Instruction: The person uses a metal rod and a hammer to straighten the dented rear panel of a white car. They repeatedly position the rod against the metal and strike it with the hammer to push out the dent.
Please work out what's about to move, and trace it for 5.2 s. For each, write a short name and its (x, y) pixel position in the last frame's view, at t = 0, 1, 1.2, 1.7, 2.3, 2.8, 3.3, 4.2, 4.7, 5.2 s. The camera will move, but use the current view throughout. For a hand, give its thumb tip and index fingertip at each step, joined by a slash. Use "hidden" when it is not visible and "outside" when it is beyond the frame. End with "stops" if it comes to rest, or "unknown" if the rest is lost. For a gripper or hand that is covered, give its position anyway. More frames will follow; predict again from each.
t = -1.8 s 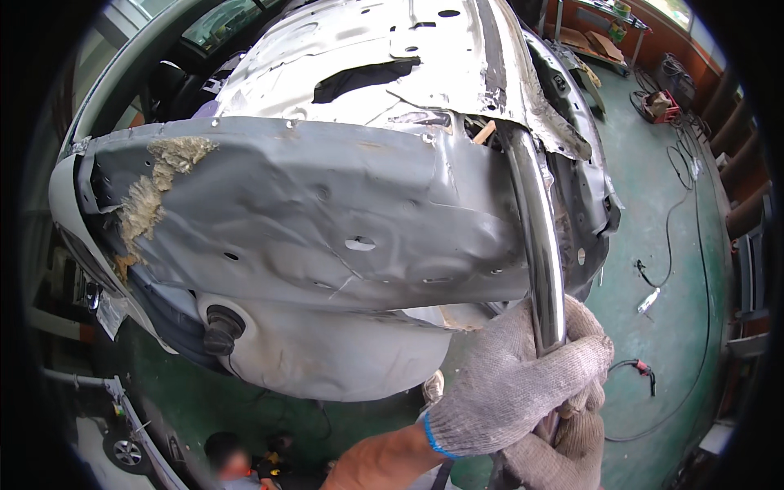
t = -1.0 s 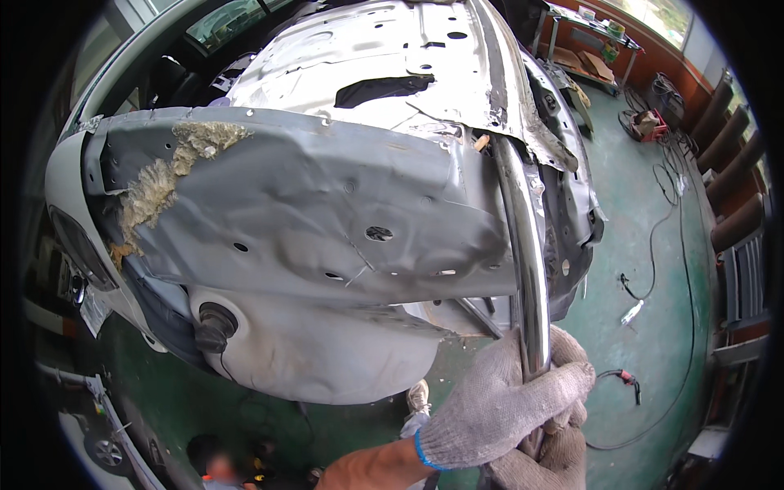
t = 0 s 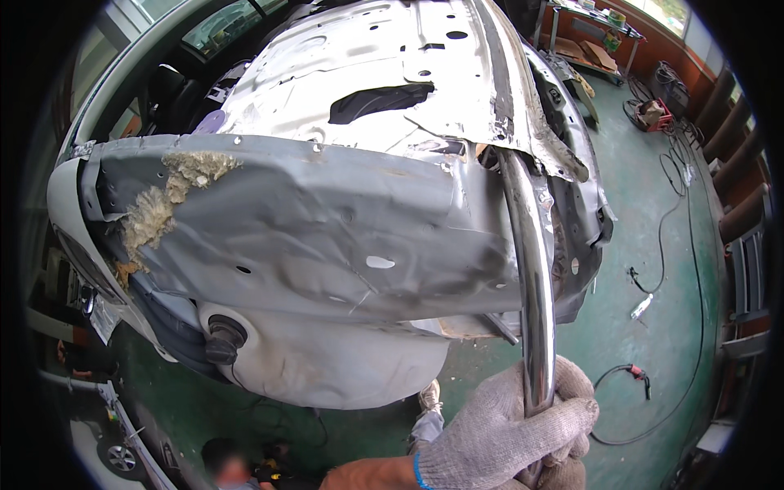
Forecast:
shiny steel pry bar: (535, 294) (532, 289) (525, 289) (531, 294) (519, 296) (525, 299) (524, 300) (565, 356) (522, 339) (519, 295)
left hand: (586, 407)/(583, 399) (585, 408)/(579, 404) (573, 406)/(567, 404) (570, 396)/(566, 389) (550, 393)/(542, 391) (546, 382)/(540, 378) (532, 381)/(527, 376) (559, 390)/(545, 380) (526, 393)/(521, 395) (511, 407)/(509, 410)
right hand: (475, 477)/(507, 411) (472, 485)/(507, 416) (464, 478)/(500, 408) (463, 472)/(482, 410) (445, 454)/(459, 403) (443, 460)/(447, 413) (444, 456)/(444, 415) (486, 487)/(482, 469) (497, 352)/(498, 347) (500, 302)/(508, 297)

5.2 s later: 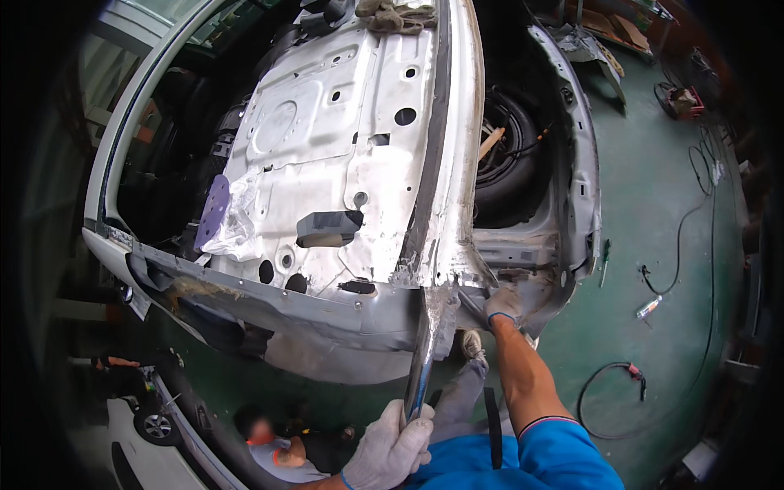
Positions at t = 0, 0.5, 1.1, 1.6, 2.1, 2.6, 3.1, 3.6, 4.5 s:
shiny steel pry bar: (421, 365) (416, 367) (420, 375) (471, 362) (462, 270) (483, 293) stops
dark metal chisel rod: (482, 278) (482, 278) (482, 278) (482, 278) (482, 278) (471, 348) (429, 397) (420, 366) (403, 356)
steel-handled cross-peen hammer: (513, 308) (513, 308) (513, 308) (513, 308) (513, 308) (513, 308) (510, 315) (513, 303) (480, 487)
left hand: (422, 421)/(428, 420) (419, 422)/(424, 430) (429, 425)/(433, 433) (477, 386)/(465, 399) (469, 299)/(457, 291) (475, 359)/(470, 356) (423, 427)/(438, 421) (400, 378)/(433, 384) (412, 339)/(427, 357)
right hand: (496, 298)/(505, 293) (486, 311)/(494, 306) (464, 347)/(470, 336) (487, 362)/(490, 355) (480, 306)/(485, 306) (486, 377)/(488, 369) (515, 355)/(526, 343) (498, 339)/(505, 340) (466, 485)/(481, 466)

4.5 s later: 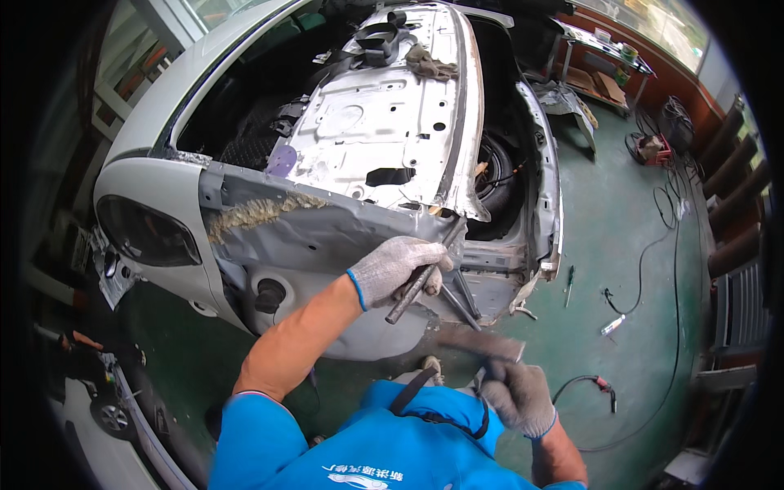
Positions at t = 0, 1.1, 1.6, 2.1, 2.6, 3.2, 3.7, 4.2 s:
dark metal chisel rod: (426, 271) (434, 283) (440, 286) (437, 285) (440, 278) (442, 277) (448, 279) (449, 279)
steel-handled cross-peen hammer: (496, 365) (423, 391) (427, 413) (455, 363) (563, 301) (550, 250) (518, 229) (512, 236)
left hand: (438, 249)/(444, 270) (443, 268)/(450, 283) (447, 270)/(455, 283) (444, 269)/(453, 282) (441, 305)/(447, 311) (442, 299)/(446, 316) (446, 305)/(446, 316) (446, 308)/(450, 317)
right hand: (478, 389)/(487, 374) (419, 412)/(431, 389) (430, 418)/(443, 393) (446, 388)/(461, 369) (556, 336)/(554, 303) (546, 279)/(536, 263) (516, 255)/(520, 237) (514, 258)/(518, 246)

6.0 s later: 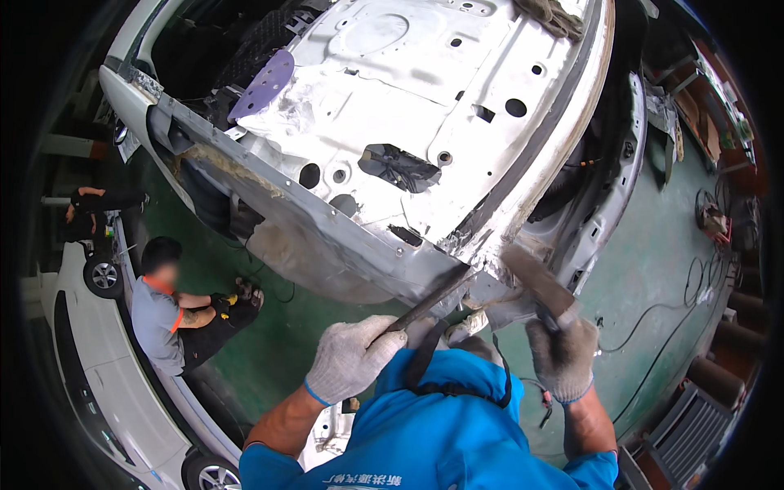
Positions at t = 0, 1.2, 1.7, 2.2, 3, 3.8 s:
dark metal chisel rod: (419, 310) (420, 305) (413, 300) (393, 291) (401, 290) (374, 314)
steel-handled cross-peen hammer: (551, 316) (530, 307) (513, 330) (528, 342) (554, 336) (482, 333)
left hand: (402, 338)/(396, 327) (401, 335)/(397, 326) (394, 331)/(389, 322) (388, 320)/(385, 307) (398, 312)/(401, 311) (352, 335)/(363, 339)
right hand: (529, 329)/(538, 311) (515, 320)/(532, 315) (492, 341)/(507, 330) (507, 355)/(510, 353) (545, 344)/(530, 333) (474, 348)/(505, 335)

